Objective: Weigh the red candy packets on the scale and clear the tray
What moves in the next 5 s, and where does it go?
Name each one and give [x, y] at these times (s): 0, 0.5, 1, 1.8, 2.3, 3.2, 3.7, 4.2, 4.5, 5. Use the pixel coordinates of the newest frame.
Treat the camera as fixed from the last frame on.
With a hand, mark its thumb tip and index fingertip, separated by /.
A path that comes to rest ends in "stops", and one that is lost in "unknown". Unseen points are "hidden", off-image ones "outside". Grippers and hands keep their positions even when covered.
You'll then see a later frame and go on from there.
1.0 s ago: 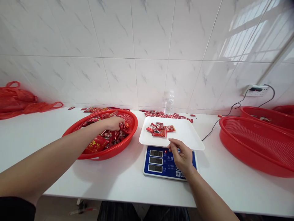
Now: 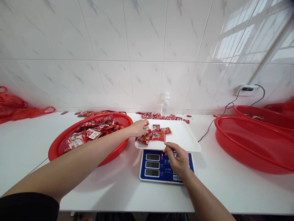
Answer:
red candy packet with black lettering: [158, 136] [158, 136] [158, 136] [158, 136] [158, 136] [152, 134] [182, 113] hidden hidden hidden
red candy packet with white pattern: [145, 139] [145, 139] [145, 139] [145, 139] [145, 139] [148, 135] [147, 136] [147, 136] [147, 136] [140, 133]
left hand: [147, 132]/[149, 126] [155, 119]/[156, 120] [153, 127]/[152, 122] [138, 121]/[137, 117] [138, 152]/[136, 140] [136, 146]/[134, 136] stops
right hand: [168, 149]/[163, 145] [170, 147]/[166, 143] [180, 144]/[177, 140] [177, 146]/[174, 141] [154, 139]/[158, 124] [151, 134]/[151, 131] [179, 112]/[180, 112] [237, 125]/[245, 127] [181, 129]/[181, 120] [141, 141]/[142, 127]

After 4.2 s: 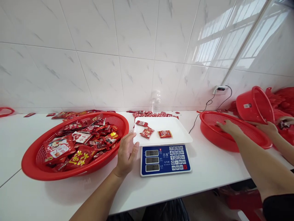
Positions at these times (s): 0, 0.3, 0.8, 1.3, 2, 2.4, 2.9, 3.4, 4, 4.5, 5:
red candy packet with white pattern: [147, 133] [147, 133] [139, 131] [145, 130] [140, 127] [178, 114] hidden hidden hidden hidden hidden
small red candy packet: [142, 123] [142, 123] [142, 123] [140, 126] [140, 127] [176, 113] hidden hidden hidden hidden hidden
left hand: [137, 144]/[136, 135] [136, 144]/[135, 135] [135, 145]/[134, 135] [135, 144]/[134, 135] [135, 144]/[135, 136] [136, 144]/[136, 137] [142, 148]/[145, 140] [114, 140]/[116, 136] [111, 155]/[114, 138] [110, 149]/[115, 141] [118, 125]/[117, 125]
right hand: [217, 118]/[223, 119] [175, 125]/[174, 117] [139, 139]/[138, 126] [143, 136]/[144, 130] [140, 132]/[143, 127] [177, 117]/[178, 116] [210, 119]/[214, 119] [162, 143]/[159, 138] [168, 148]/[167, 144] stops

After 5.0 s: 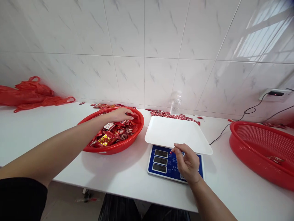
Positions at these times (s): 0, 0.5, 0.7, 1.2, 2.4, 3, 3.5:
red and black candy packet: hidden [148, 125] [156, 129] [159, 130] stops
small red candy packet: hidden [153, 117] [158, 118] [158, 119] hidden [174, 124] [174, 124]
left hand: [134, 118]/[134, 118] [159, 122]/[160, 118] [162, 122]/[162, 121] [156, 121]/[162, 116] [175, 133]/[173, 125] unknown

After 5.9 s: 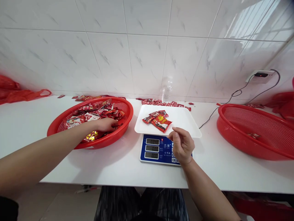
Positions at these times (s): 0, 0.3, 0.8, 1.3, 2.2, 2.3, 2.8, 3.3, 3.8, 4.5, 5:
large red and yellow candy packet: [161, 123] [161, 123] [161, 123] [161, 123] [161, 123] [161, 123] [161, 123] [161, 123] [152, 118] [174, 104] [241, 117]
small red candy packet with picture: hidden [114, 117] [135, 106] [149, 111] [147, 113] stops
left hand: [118, 126]/[115, 125] [119, 122]/[117, 122] [137, 106]/[136, 101] [150, 112]/[152, 111] [158, 108]/[156, 103] [150, 104]/[149, 100] [129, 105]/[128, 99] [140, 141]/[138, 130] [133, 134]/[131, 123] [133, 132]/[132, 122] [134, 132]/[133, 122]
right hand: [175, 134]/[173, 129] [173, 136]/[171, 130] [172, 135]/[169, 130] [170, 135]/[167, 130] [178, 134]/[178, 127] [182, 133]/[183, 126] [176, 134]/[176, 127] [156, 123]/[159, 111] [145, 124]/[147, 113] [173, 102]/[174, 102] [236, 113]/[243, 113]

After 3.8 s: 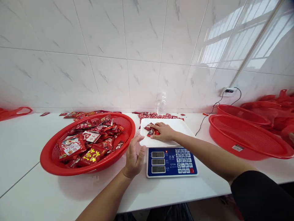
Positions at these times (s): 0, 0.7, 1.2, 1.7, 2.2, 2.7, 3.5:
large red and yellow candy packet: [156, 131] [174, 116] [227, 124] hidden hidden hidden hidden
small red candy packet with picture: [148, 127] [148, 127] [148, 127] [148, 127] [147, 128] [177, 120] hidden
right hand: [150, 137]/[149, 126] [173, 114]/[173, 115] [223, 121]/[227, 121] [210, 117]/[214, 116] [151, 130]/[146, 126] [181, 122]/[175, 120] [212, 124]/[213, 119]

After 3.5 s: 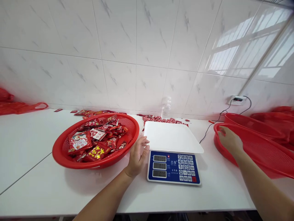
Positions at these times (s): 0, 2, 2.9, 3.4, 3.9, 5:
right hand: [218, 132]/[219, 127] [166, 170]/[161, 169] [167, 170]/[162, 167] [166, 169]/[162, 167] [166, 168]/[162, 168] [168, 167]/[163, 167]

